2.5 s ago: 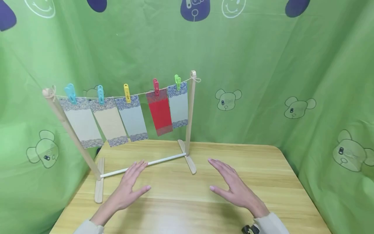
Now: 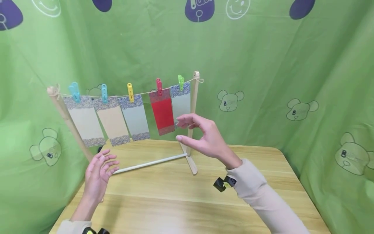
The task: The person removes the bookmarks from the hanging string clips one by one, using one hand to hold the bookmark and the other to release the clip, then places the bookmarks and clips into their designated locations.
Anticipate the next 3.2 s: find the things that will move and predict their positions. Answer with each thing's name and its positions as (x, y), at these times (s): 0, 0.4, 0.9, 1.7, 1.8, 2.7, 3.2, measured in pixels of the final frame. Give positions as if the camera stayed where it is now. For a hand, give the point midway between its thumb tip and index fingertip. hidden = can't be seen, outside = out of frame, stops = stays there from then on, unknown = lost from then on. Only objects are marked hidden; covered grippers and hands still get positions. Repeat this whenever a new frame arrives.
left hand: (118, 153) (111, 150) (107, 150) (107, 145) (107, 144) (108, 147) (108, 148)
right hand: (187, 130) (179, 126) (172, 122) (163, 116) (163, 115) (147, 108) (137, 103)

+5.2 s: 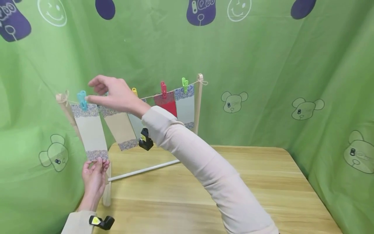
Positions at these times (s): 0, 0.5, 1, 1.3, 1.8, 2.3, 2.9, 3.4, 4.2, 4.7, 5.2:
light blue clothespin: (83, 100) (83, 100) (82, 102) (82, 102) (81, 102) (82, 100) (81, 99) (80, 97) (81, 97) (82, 95) (84, 92)
right hand: (100, 93) (93, 93) (92, 94) (92, 95) (90, 94) (91, 96) (91, 95) (91, 91) (90, 93) (92, 90) (94, 86)

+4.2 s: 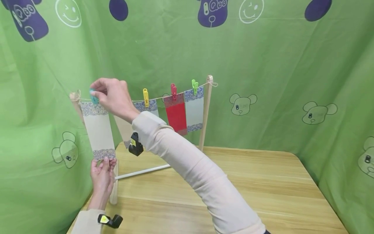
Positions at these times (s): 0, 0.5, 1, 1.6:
light blue clothespin: (94, 96) (95, 94) (97, 92) (115, 92)
right hand: (103, 92) (104, 90) (107, 86) (125, 84)

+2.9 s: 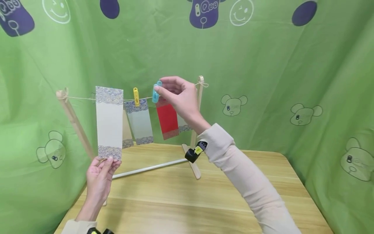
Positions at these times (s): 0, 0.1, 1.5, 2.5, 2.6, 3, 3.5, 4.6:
white bookmark with patterned ends: (110, 124) (111, 124) (134, 128) (150, 140) (150, 142) (154, 147) (157, 157) (170, 173)
light blue clothespin: (157, 92) (160, 93) (211, 112) (232, 134) (233, 138) (240, 147) (242, 155) (245, 169)
left hand: (121, 158) (121, 158) (138, 162) (154, 170) (155, 172) (160, 175) (166, 182) (178, 199)
right hand: (168, 86) (171, 87) (222, 109) (243, 129) (244, 134) (251, 142) (252, 149) (254, 163)

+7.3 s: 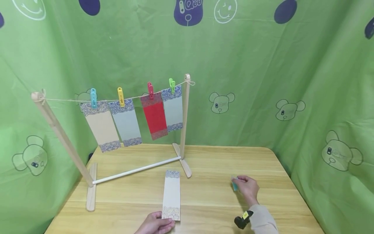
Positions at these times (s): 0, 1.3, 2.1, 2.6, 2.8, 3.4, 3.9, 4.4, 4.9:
left hand: (180, 218) (181, 219) (179, 223) (177, 223) (175, 222) (173, 219) (170, 218) (168, 214) (164, 207)
right hand: (243, 178) (243, 183) (243, 184) (244, 184) (244, 185) (244, 183) (242, 180) (241, 176) (237, 170)

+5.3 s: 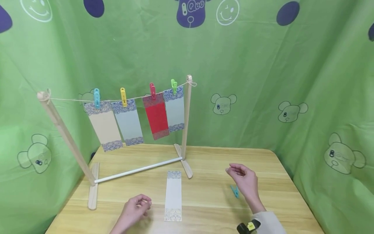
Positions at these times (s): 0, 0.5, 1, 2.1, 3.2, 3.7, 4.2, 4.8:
left hand: (161, 201) (157, 194) (151, 189) (137, 176) (122, 168) (117, 162) (110, 157) (107, 153)
right hand: (237, 166) (235, 161) (233, 157) (215, 141) (198, 127) (189, 120) (180, 114) (171, 108)

